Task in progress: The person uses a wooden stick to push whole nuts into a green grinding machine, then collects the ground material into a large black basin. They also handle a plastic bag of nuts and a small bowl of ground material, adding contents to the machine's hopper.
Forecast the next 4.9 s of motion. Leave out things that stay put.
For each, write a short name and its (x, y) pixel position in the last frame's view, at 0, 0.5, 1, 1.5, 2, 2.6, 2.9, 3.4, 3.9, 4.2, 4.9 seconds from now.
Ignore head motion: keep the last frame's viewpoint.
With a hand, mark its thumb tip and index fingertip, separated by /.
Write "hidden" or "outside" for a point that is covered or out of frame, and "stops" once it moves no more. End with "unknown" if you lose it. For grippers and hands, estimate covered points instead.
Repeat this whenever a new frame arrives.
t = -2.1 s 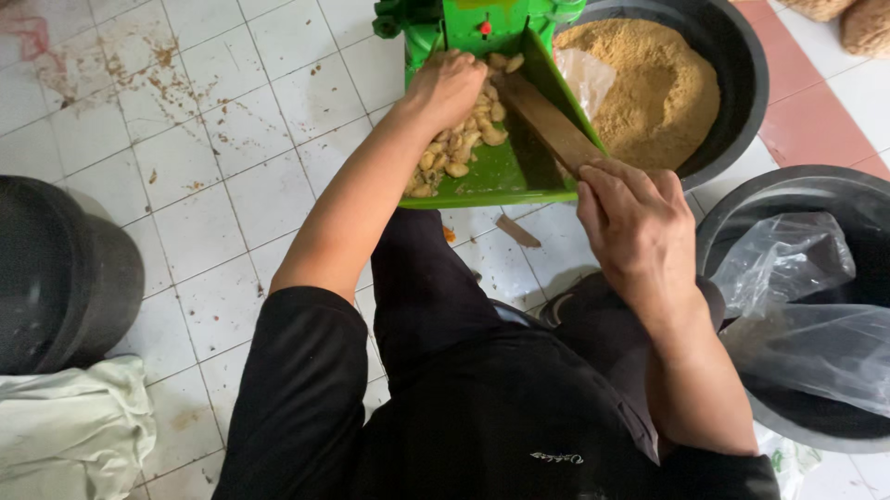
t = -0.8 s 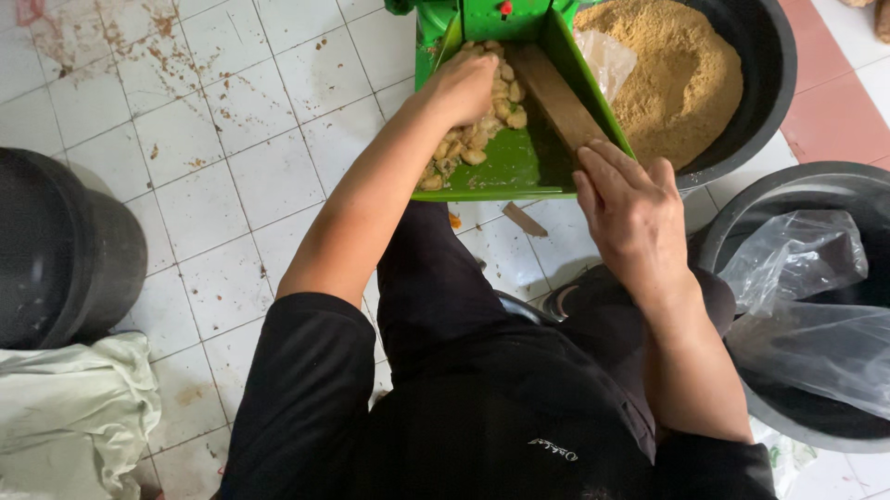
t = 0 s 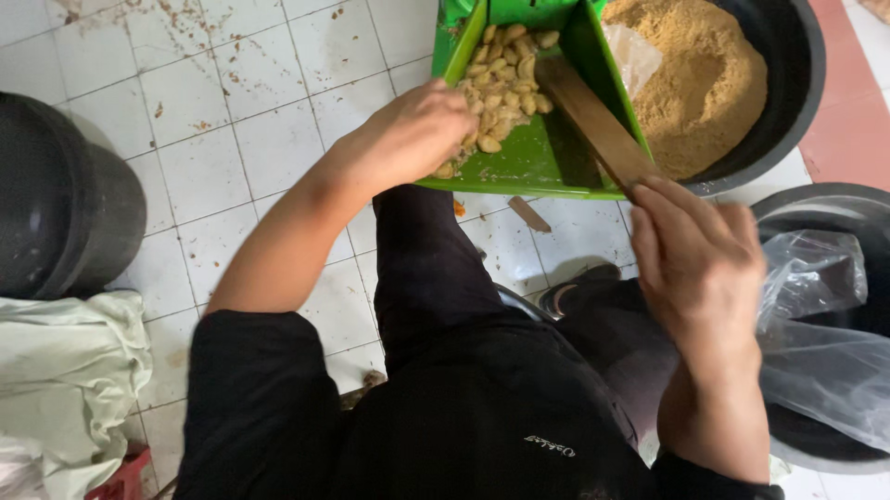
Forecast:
flat wooden stick: (601, 132) (651, 154) (757, 268) (700, 162) (762, 208) (630, 142) (610, 123) (606, 113) (610, 111) (607, 114) (632, 136)
pile of whole nuts: (495, 92) (507, 90) (516, 87) (503, 81) (514, 64) (515, 77) (516, 86) (522, 86) (521, 89) (517, 97) (522, 91)
left hand: (452, 140)/(457, 140) (488, 93)/(484, 90) (500, 94)/(511, 85) (542, 175)/(532, 190) (559, 136)/(541, 138) (471, 108)/(474, 108) (493, 54)/(524, 23) (495, 61)/(504, 53) (492, 60)/(513, 41) (491, 73)/(502, 68) (493, 91)/(504, 100)
right hand: (634, 200)/(639, 183) (720, 247)/(728, 238) (783, 299)/(781, 286) (784, 226)/(787, 211) (769, 256)/(771, 246) (664, 203)/(672, 189) (636, 202)/(642, 180) (632, 196)/(634, 171) (632, 176)/(635, 157) (630, 173)/(633, 151) (674, 211)/(676, 190)

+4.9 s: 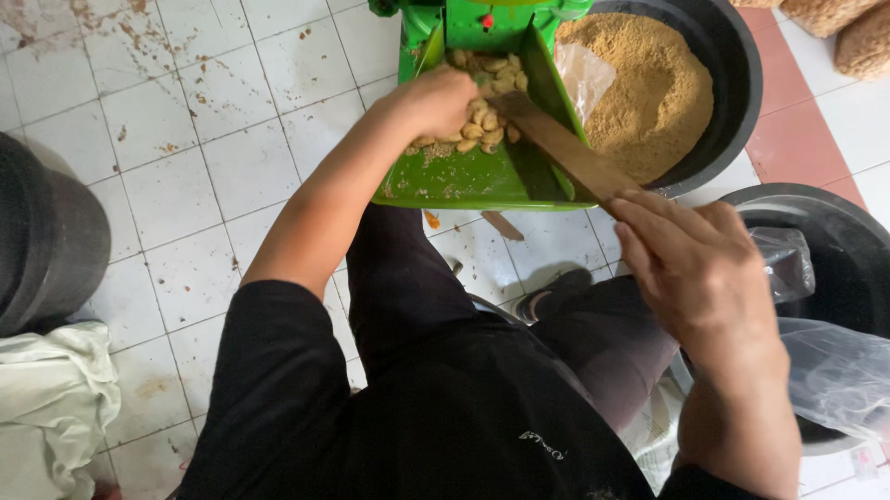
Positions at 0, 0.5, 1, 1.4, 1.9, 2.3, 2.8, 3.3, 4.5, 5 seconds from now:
flat wooden stick: (570, 156) (508, 134) (579, 182) (711, 200) (668, 205) (633, 161) (569, 124) (566, 124) (554, 141) (549, 167)
pile of whole nuts: (478, 111) (473, 110) (482, 107) (472, 123) (459, 137) (454, 126) (449, 130) (449, 119) (450, 130) (456, 143)
left hand: (452, 111)/(463, 119) (438, 149)/(451, 119) (434, 123)/(461, 96) (489, 80)/(505, 75) (482, 82)/(513, 75) (434, 96)/(439, 84) (457, 95)/(448, 84) (445, 80)/(450, 66) (442, 91)/(464, 68) (432, 122)/(447, 132)
right hand: (612, 222)/(611, 203) (526, 198)/(526, 175) (648, 274)/(651, 254) (810, 335)/(806, 316) (758, 297)/(763, 287) (660, 240)/(667, 219) (580, 199)/(586, 176) (570, 211)/(576, 179) (559, 205)/(566, 175) (583, 253)/(585, 219)

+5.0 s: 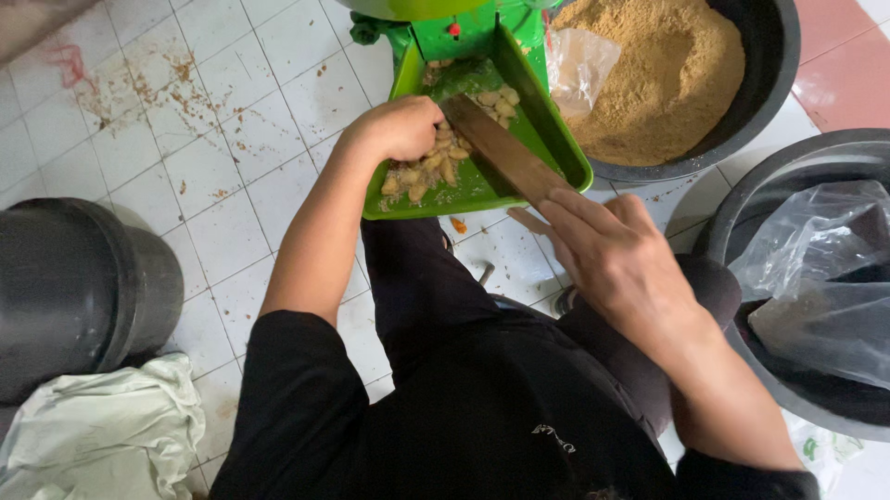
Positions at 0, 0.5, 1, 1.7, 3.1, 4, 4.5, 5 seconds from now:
flat wooden stick: (512, 161) (542, 159) (501, 128) (496, 144) (474, 125) (470, 124) (576, 202) (485, 127)
pile of whole nuts: (442, 150) (462, 147) (462, 141) (457, 155) (459, 151) (458, 148) (450, 140) (443, 128)
left hand: (416, 135)/(435, 141) (431, 153)/(452, 135) (435, 158)/(452, 135) (439, 160)/(455, 133) (439, 159)/(450, 134) (436, 161)/(450, 139) (413, 198)/(420, 145) (400, 102)/(435, 89)
right hand: (561, 240)/(554, 207) (593, 238)/(588, 208) (524, 190)/(522, 164) (563, 232)/(555, 203) (498, 200)/(493, 169) (495, 195)/(495, 167) (647, 270)/(634, 243) (530, 208)/(524, 180)

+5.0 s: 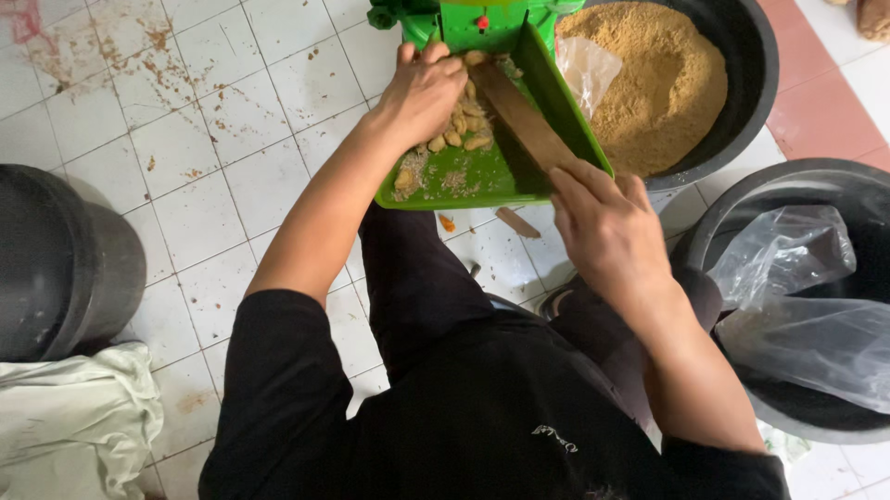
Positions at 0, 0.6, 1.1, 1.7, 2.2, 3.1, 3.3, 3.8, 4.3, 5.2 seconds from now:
flat wooden stick: (526, 122) (530, 121) (512, 127) (540, 127) (560, 139) (507, 128) (501, 125) (538, 137) (532, 233) (624, 196)
pile of whole nuts: (459, 122) (461, 121) (458, 123) (464, 116) (467, 113) (454, 134) (454, 134) (461, 116) (446, 127) (472, 91)
left hand: (419, 91)/(454, 82) (425, 94)/(450, 84) (422, 96)/(451, 79) (430, 94)/(442, 73) (420, 119)/(435, 122) (424, 124)/(443, 118) (422, 122)/(442, 116) (423, 123)/(441, 123) (389, 142)/(402, 136) (456, 117)/(460, 109)
right hand: (563, 206)/(560, 178) (553, 201)/(549, 168) (521, 198)/(530, 167) (569, 206)/(568, 175) (592, 220)/(589, 190) (539, 207)/(534, 171) (516, 205)/(522, 168) (578, 239)/(576, 203) (629, 322)/(621, 298) (734, 267)/(723, 239)

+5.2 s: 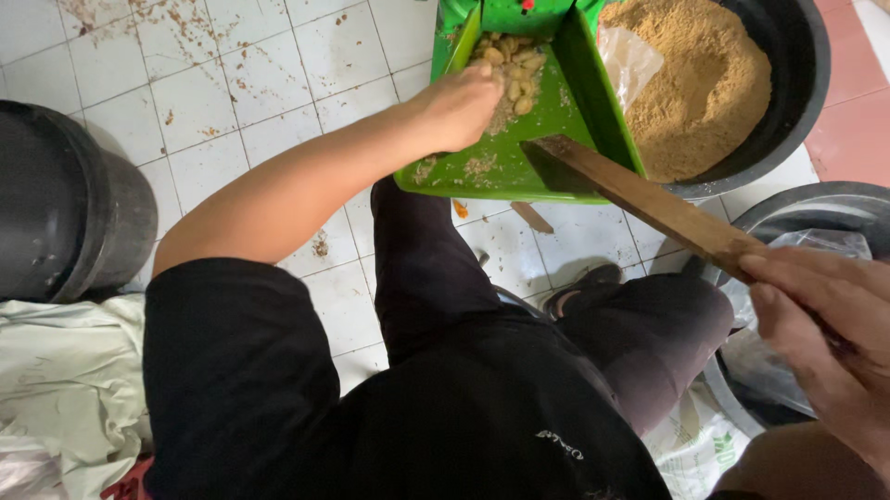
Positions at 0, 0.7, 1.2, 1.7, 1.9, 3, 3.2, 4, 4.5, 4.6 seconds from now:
flat wooden stick: (656, 206) (738, 218) (735, 226) (713, 220) (705, 196) (587, 125) (588, 130) (580, 112) (613, 163) (611, 180)
left hand: (487, 103)/(492, 94) (510, 163)/(539, 153) (560, 143)/(593, 119) (464, 130)/(443, 127) (423, 174)/(424, 172) (469, 80)/(505, 31) outside outside (492, 56)/(485, 61) (489, 64)/(498, 55)
right hand: (765, 294)/(757, 263) (847, 293)/(839, 277) (863, 319)/(858, 303) (840, 301)/(838, 284) (828, 281)/(826, 261) (595, 199)/(598, 171) (604, 214)/(605, 188) (584, 193)/(588, 161) (658, 264)/(663, 236) (643, 282)/(646, 240)

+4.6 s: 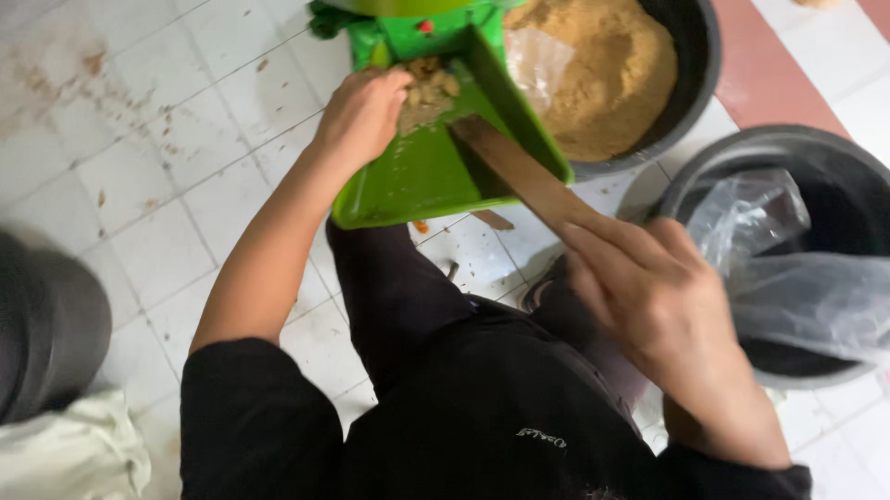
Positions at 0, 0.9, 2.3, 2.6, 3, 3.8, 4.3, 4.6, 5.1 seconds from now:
flat wooden stick: (528, 181) (487, 131) (413, 175) (423, 185) (411, 160) (415, 156) (386, 173) (395, 159) (405, 166)
pile of whole nuts: (426, 89) (412, 84) (389, 105) (381, 116) (371, 122) (370, 120) (359, 126) (364, 117) (366, 119)
left hand: (402, 91)/(408, 80) (403, 122)/(411, 98) (375, 115)/(375, 72) (374, 111)/(373, 71) (370, 103)/(366, 63) stops
right hand: (581, 269)/(573, 230) (517, 195)/(513, 172) (418, 235)/(415, 218) (437, 251)/(434, 230) (433, 213)/(429, 200) (441, 210)/(435, 199) (415, 232)/(410, 217) (427, 220)/(423, 208) (427, 215)/(421, 203)

